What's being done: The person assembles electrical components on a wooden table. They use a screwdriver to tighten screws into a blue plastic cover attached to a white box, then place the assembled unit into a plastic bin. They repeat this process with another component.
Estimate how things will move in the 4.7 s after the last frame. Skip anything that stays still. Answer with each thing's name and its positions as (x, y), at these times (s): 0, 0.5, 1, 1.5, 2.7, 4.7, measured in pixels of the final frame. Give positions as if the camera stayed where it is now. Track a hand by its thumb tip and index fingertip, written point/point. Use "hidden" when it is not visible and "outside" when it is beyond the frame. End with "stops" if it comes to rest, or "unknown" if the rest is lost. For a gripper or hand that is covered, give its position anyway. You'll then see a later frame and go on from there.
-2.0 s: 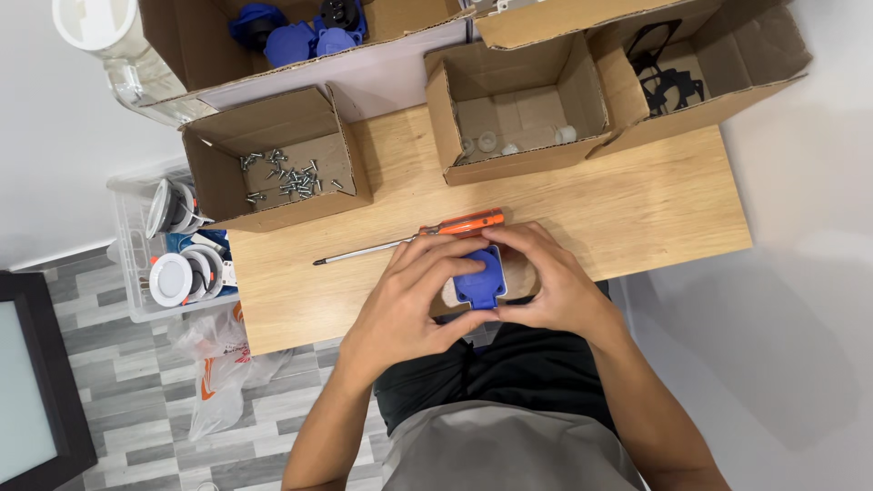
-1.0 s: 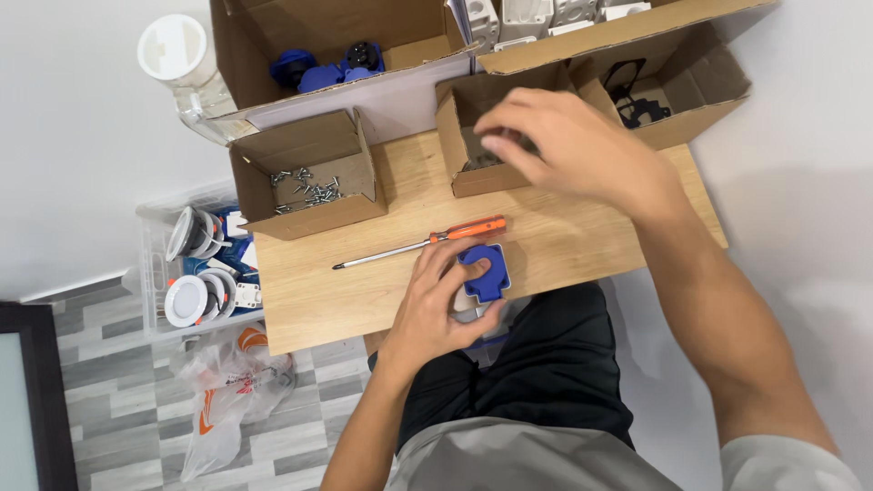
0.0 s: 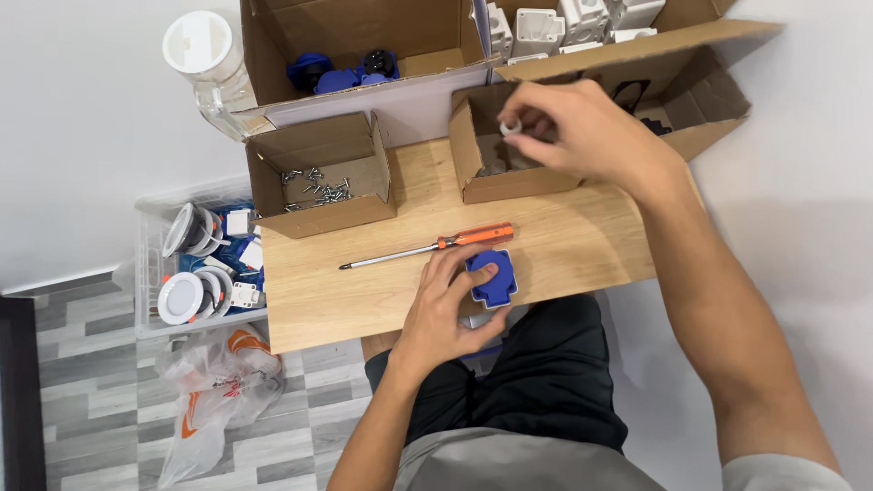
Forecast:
small white threaded cap: (510, 127) (564, 251) (548, 287) (524, 291) hidden hidden
left hand: (509, 312)/(499, 277) (497, 323)/(497, 276) (510, 315)/(487, 284) (513, 307)/(483, 280) (509, 310)/(470, 291) (336, 359)/(326, 361)
right hand: (512, 148)/(512, 135) (556, 273)/(556, 255) (555, 308)/(552, 279) (530, 306)/(528, 293) (529, 292)/(523, 282) unknown

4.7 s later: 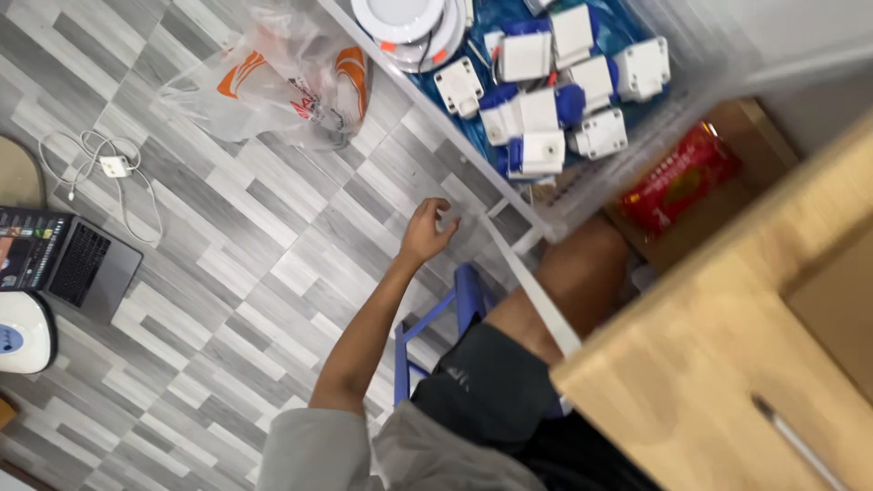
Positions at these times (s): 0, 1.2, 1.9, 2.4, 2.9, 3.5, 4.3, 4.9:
left hand: (465, 224)/(453, 211) (473, 143)/(484, 144) (501, 227)/(493, 216) outside outside outside outside outside

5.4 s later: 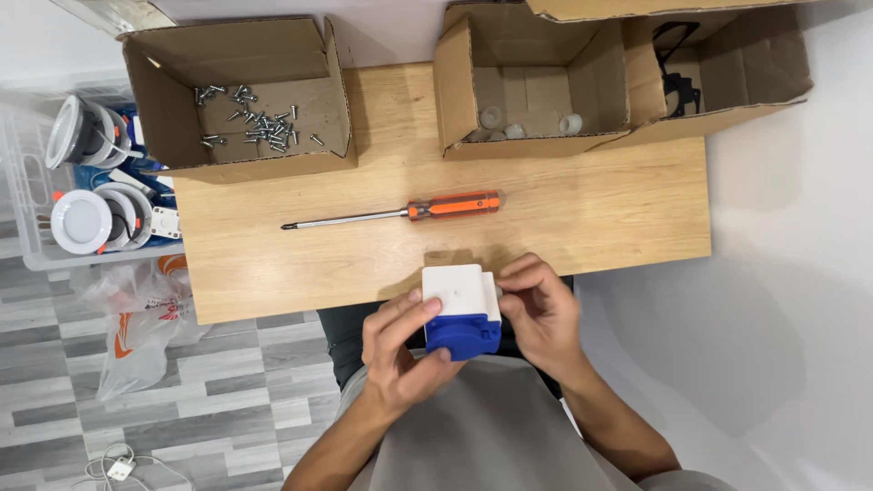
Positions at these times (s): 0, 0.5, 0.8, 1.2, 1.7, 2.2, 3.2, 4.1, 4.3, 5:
white socket box with blue cover: (460, 312) (468, 324) (445, 301) (426, 278) (436, 273) (442, 254) stops
orange-handled screwdriver: (398, 213) (398, 213) (398, 213) (398, 213) (483, 194) (394, 83) (546, 147) (603, 280) (590, 299) (565, 354)
small silver screw: hidden hidden hidden hidden hidden hidden (327, 143) (399, 288) (400, 288) (426, 285)
left hand: (472, 351)/(448, 362) (474, 366)/(460, 372) (470, 335)/(431, 335) (455, 304)/(427, 292) (463, 296)/(431, 276) (466, 272)/(438, 251) (438, 302)/(380, 248) (406, 299)/(402, 290) (409, 293)/(410, 281) (428, 307)/(434, 298)
right hand: (508, 307)/(506, 297) (512, 290)/(514, 313) (512, 286)/(516, 263) (469, 219)/(463, 192) (595, 204)/(606, 175) (480, 107)/(496, 75) (704, 151)/(700, 119) (770, 311)/(729, 263) (765, 351)/(756, 316) (671, 410)/(611, 338)

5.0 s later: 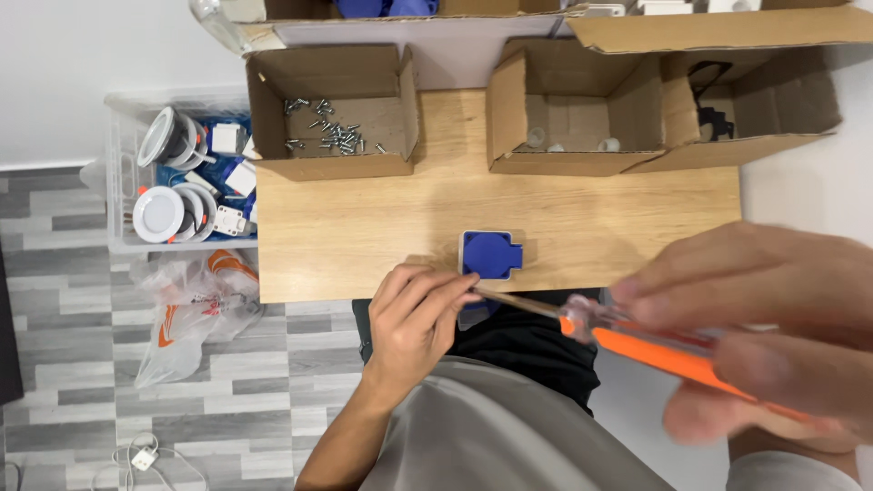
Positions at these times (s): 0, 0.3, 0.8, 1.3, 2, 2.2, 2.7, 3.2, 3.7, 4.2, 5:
orange-handled screwdriver: (600, 330) (656, 277) (623, 206) (589, 210) (580, 207) (587, 207) (589, 207) (597, 206) (597, 224) (595, 209) (583, 235)
small silver screw: (479, 261) (497, 254) (540, 238) (530, 245) hidden hidden hidden hidden hidden hidden hidden
left hand: (473, 291)/(479, 283) (501, 272)/(507, 263) (545, 300)/(524, 233) (538, 295)/(519, 243) (535, 291)/(519, 243) stops
right hand: (698, 378)/(643, 314) (740, 325)/(660, 215) (652, 233)/(704, 127) (622, 234)/(631, 140) (527, 218)/(582, 152) (617, 224)/(572, 144) (538, 209)/(596, 119) (631, 225)/(604, 136) (564, 212)/(608, 137) (623, 232)/(581, 132) (525, 292)/(588, 167)

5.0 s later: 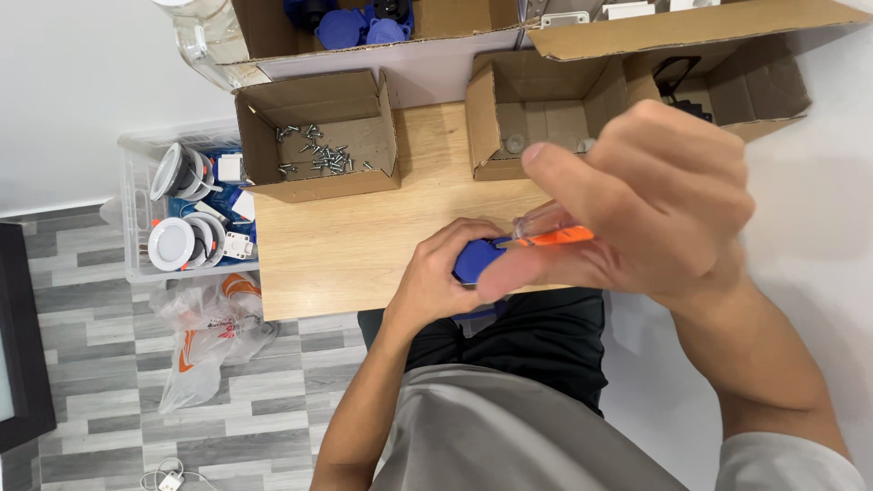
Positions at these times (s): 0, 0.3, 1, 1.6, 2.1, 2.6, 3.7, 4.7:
orange-handled screwdriver: (537, 230) (539, 224) (539, 226) (538, 228) (538, 228) (538, 221) (531, 237) (561, 203)
left hand: (517, 290)/(504, 243) (522, 290)/(504, 244) (519, 288)/(507, 247) (521, 291)/(504, 246) (515, 287)/(502, 246) (523, 292)/(503, 245) (522, 293)/(502, 245) (508, 276)/(474, 222)
right hand: (484, 286)/(532, 168) (582, 253)/(523, 169) (478, 245)/(531, 166) (509, 241)/(515, 170) (473, 273)/(511, 174) (540, 253)/(516, 182) (586, 237)/(534, 219) (607, 215)/(611, 195)

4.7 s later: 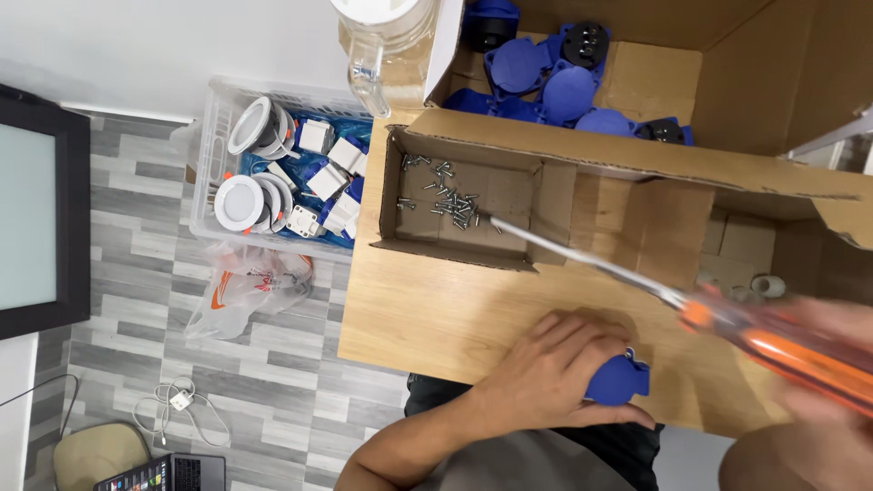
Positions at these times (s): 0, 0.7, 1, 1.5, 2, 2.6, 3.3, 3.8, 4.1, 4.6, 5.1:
orange-handled screwdriver: (693, 311) (600, 244) (691, 319) (774, 472) outside (747, 477) outside outside outside outside outside
small silver screw: hidden (467, 189) (510, 219) (575, 336) (581, 359) (522, 311) (572, 454) (560, 424) (571, 468) outside outside
left hand: (654, 437)/(625, 351) (650, 430)/(627, 346) (632, 449)/(611, 363) (559, 393)/(542, 359) (553, 320)/(561, 312) (527, 324)/(516, 318) (571, 463)/(564, 465) (570, 450)/(564, 448) (577, 471)/(569, 469) (625, 457)/(666, 434) (643, 434)/(667, 420)
right hand: (755, 353)/(764, 327) (642, 288)/(685, 300) (752, 385)/outside outside outside outside outside outside outside outside outside

